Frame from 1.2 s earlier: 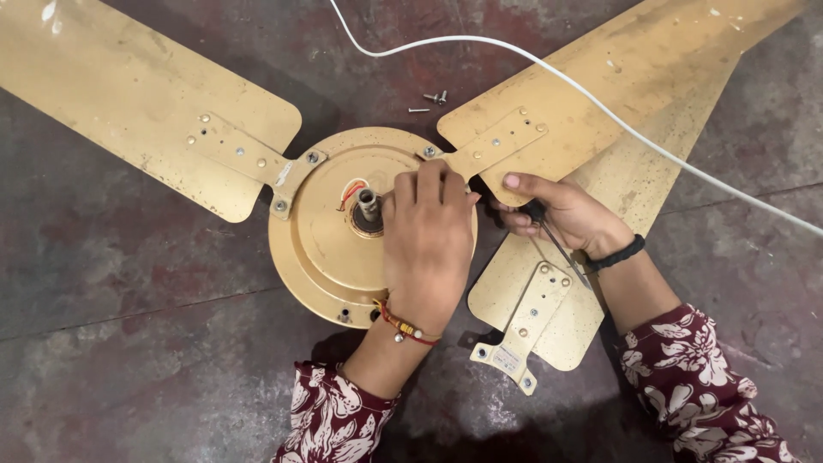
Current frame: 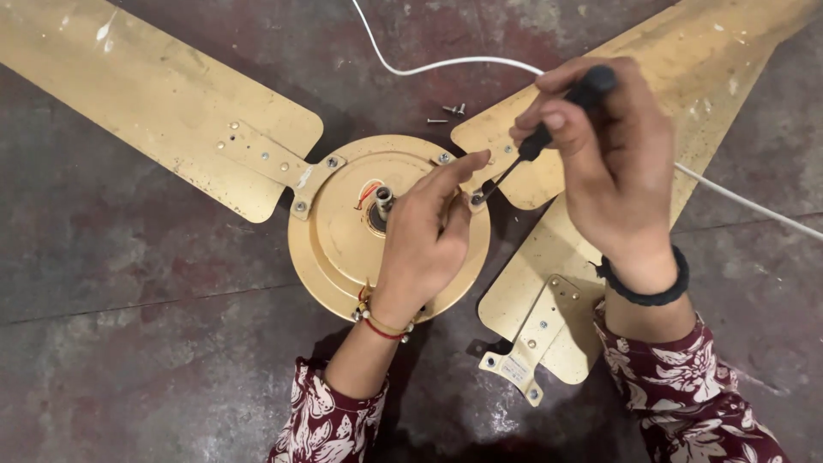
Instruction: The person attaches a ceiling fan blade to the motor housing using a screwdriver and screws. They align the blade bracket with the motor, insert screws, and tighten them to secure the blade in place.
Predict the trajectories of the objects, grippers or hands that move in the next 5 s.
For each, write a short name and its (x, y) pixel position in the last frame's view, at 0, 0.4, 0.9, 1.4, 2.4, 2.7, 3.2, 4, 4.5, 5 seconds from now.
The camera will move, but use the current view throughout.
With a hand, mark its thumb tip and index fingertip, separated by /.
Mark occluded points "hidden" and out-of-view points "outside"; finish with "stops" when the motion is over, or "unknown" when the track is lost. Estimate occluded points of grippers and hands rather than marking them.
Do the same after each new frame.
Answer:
black-handled screwdriver: (540, 136) (522, 143) (527, 143) (511, 160) (504, 168) (514, 170) (504, 178) (485, 180) (485, 186) (508, 171)
left hand: (460, 202)/(483, 152) (459, 200)/(486, 168) (487, 203)/(488, 183) (470, 207)/(484, 182) (487, 195)/(480, 188) (490, 201)/(481, 192) (485, 202)/(479, 190) (448, 221)/(472, 182) (484, 205)/(475, 195) (483, 204)/(487, 191)
right hand: (549, 104)/(555, 83) (521, 123)/(522, 99) (518, 124)/(570, 44) (497, 154)/(514, 105) (492, 191)/(502, 144) (509, 162)/(516, 115) (501, 162)/(503, 124) (515, 168)/(491, 128) (515, 172)/(481, 142) (523, 161)/(527, 123)

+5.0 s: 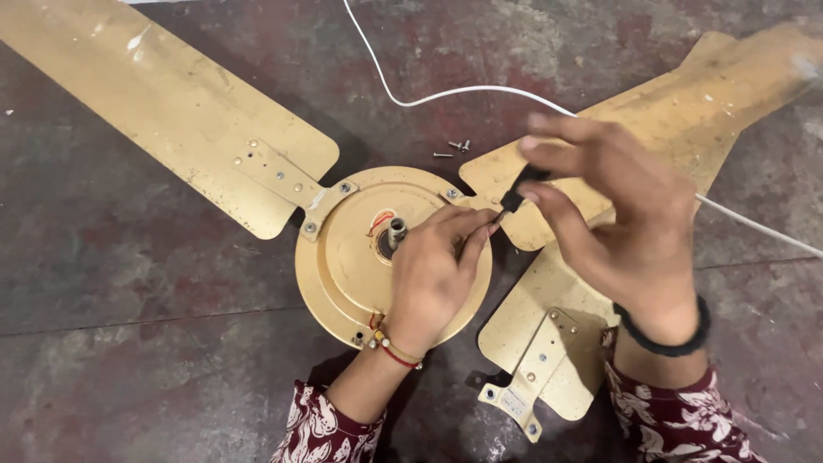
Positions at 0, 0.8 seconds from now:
black-handled screwdriver: (516, 195) (494, 195)
right hand: (531, 187)/(536, 152) (514, 211)/(497, 156)

